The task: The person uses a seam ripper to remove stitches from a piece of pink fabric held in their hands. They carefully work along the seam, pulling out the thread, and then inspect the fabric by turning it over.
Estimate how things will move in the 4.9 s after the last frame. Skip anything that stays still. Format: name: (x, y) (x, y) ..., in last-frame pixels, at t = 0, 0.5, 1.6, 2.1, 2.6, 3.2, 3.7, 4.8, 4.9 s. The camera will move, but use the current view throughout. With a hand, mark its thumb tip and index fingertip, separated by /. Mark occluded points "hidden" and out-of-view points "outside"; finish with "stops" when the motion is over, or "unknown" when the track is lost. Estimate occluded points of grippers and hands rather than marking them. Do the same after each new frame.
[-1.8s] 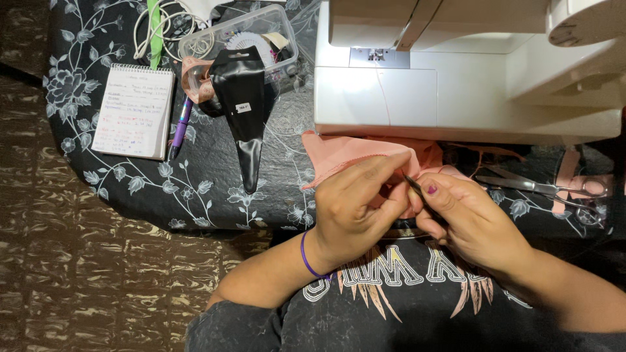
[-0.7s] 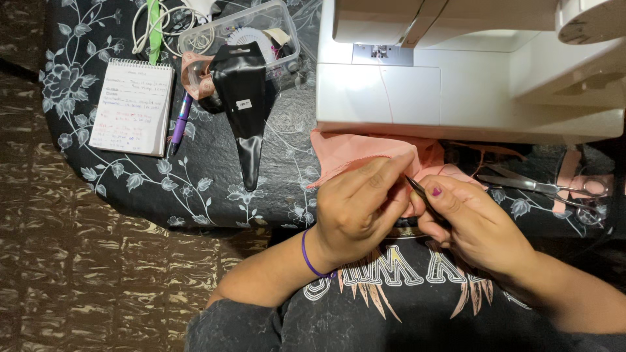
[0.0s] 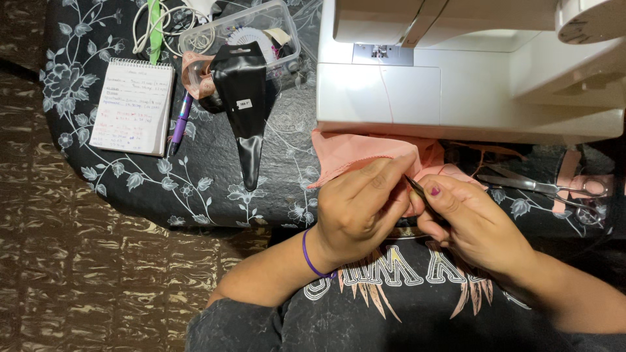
pink fabric: (381, 152) (383, 151) (386, 152) (386, 152) (402, 171) (403, 176) (412, 183) (420, 177) (420, 177)
yellow-handled thread snips: (423, 197) (422, 196) (424, 197) (425, 197) (431, 200) (459, 157) (455, 168) (454, 182) (454, 182)
left hand: (405, 182)/(409, 158) (406, 184)/(409, 158) (403, 181)/(409, 157) (405, 179)/(409, 157) (388, 166)/(396, 146) (388, 156)/(393, 156) (404, 163)/(407, 152) (415, 172)/(412, 173) (415, 177)/(414, 174)
right hand: (429, 186)/(421, 215) (427, 184)/(416, 211) (431, 186)/(419, 215) (434, 186)/(422, 218) (415, 174)/(425, 164) (431, 163)/(425, 158) (426, 174)/(421, 174) (420, 193)/(421, 191) (424, 195)/(420, 190)

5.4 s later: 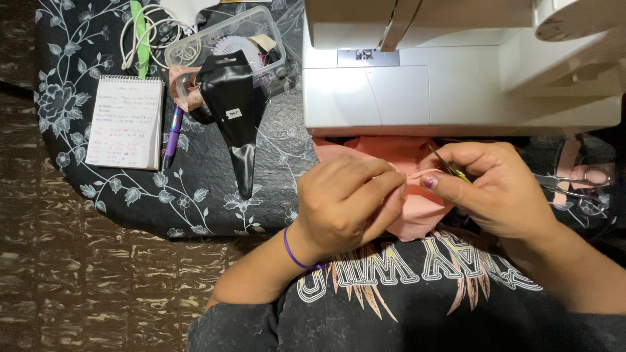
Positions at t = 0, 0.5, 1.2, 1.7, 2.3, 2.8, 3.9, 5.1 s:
pink fabric: (409, 179) (408, 177) (404, 173) (403, 173) (401, 167) (395, 185) (404, 178) (398, 190)
yellow-handled thread snips: (453, 170) (448, 176) (446, 178) (439, 188) (443, 190) (445, 189) (440, 204) (440, 186)
left hand: (402, 183)/(399, 179) (401, 178)/(397, 180) (402, 191)/(402, 182) (395, 184)/(396, 182) (410, 192)/(416, 180) (376, 157)/(375, 162) (395, 184)/(397, 189) (398, 183)/(401, 180)
right hand: (423, 178)/(420, 179) (418, 185)/(412, 183) (418, 189)/(414, 194) (420, 196)/(410, 185) (423, 198)/(415, 179) (425, 197)/(422, 182) (419, 202)/(412, 193) (413, 183)/(408, 169)

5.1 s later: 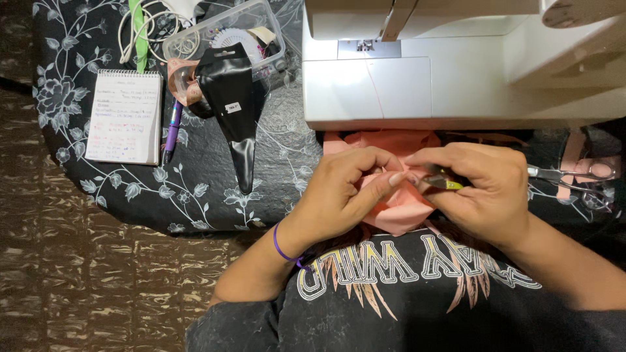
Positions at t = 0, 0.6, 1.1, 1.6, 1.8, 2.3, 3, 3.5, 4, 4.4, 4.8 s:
pink fabric: (399, 186) (394, 178) (397, 182) (397, 181) (398, 181) (393, 182) (398, 173) (401, 170) stops
yellow-handled thread snips: (442, 182) (445, 187) (437, 170) (436, 174) (437, 174) (431, 181) (434, 205) (430, 198) stops
left hand: (399, 178)/(402, 175) (399, 184)/(398, 189) (393, 190)/(394, 196) (397, 191)/(386, 197) (401, 191)/(392, 197) (396, 198)/(398, 198) (396, 208)/(399, 204) (399, 202)/(399, 197) (397, 196)/(400, 194) stops
right hand: (415, 178)/(409, 164) (409, 189)/(406, 168) (408, 177)/(411, 187) (413, 184)/(409, 182) (415, 180)/(412, 181) (402, 188)/(405, 189) (428, 233)/(422, 205) (422, 215)/(435, 197) (423, 210)/(439, 193) (420, 205)/(438, 193) (421, 209)/(443, 194)

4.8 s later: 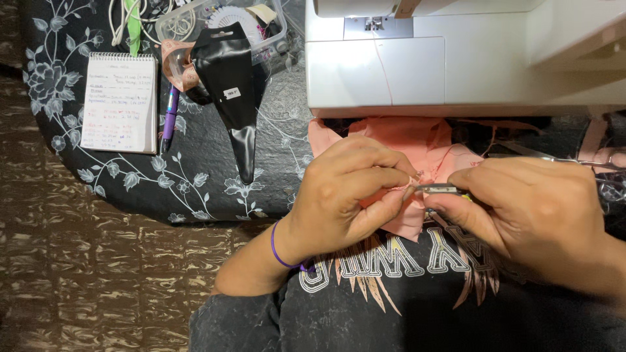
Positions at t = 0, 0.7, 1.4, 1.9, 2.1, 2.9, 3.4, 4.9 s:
yellow-handled thread snips: (441, 189) (439, 184) (437, 184) (437, 187) (436, 187) (435, 190) (435, 186) (430, 183)
right hand: (429, 202)/(453, 186) (431, 198)/(450, 181) (427, 196)/(449, 186) (431, 201)/(453, 194) (429, 203)/(452, 192) (429, 203)/(442, 196) (429, 201)/(452, 194) (424, 192)/(462, 199)

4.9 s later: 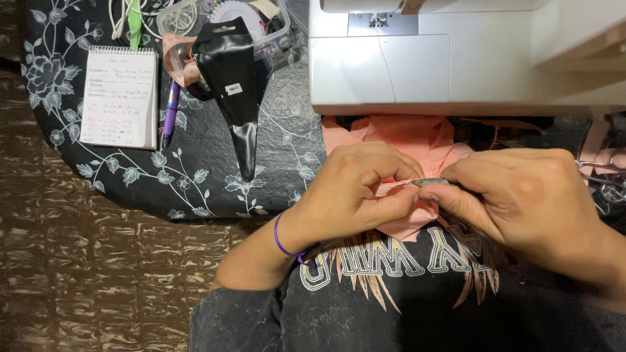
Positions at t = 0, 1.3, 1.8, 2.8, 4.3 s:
pink fabric: (416, 158) (417, 157) (417, 156) (415, 156) (408, 144)

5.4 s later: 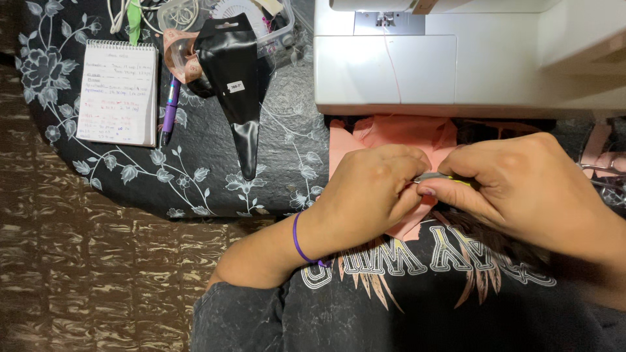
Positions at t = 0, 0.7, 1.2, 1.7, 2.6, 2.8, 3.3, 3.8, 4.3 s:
pink fabric: (407, 140) (405, 174) stops
yellow-handled thread snips: (438, 177) (448, 170) (449, 174) (444, 171) (447, 173) (447, 173) (447, 174) (452, 181) (451, 178)
right hand: (427, 189)/(445, 187) (441, 184)/(442, 181) (446, 188)/(444, 183) (442, 181)/(441, 186) (439, 188)/(443, 168) (439, 187)/(445, 169) (438, 189)/(447, 179) (443, 196)/(446, 185) (439, 195)/(442, 180)

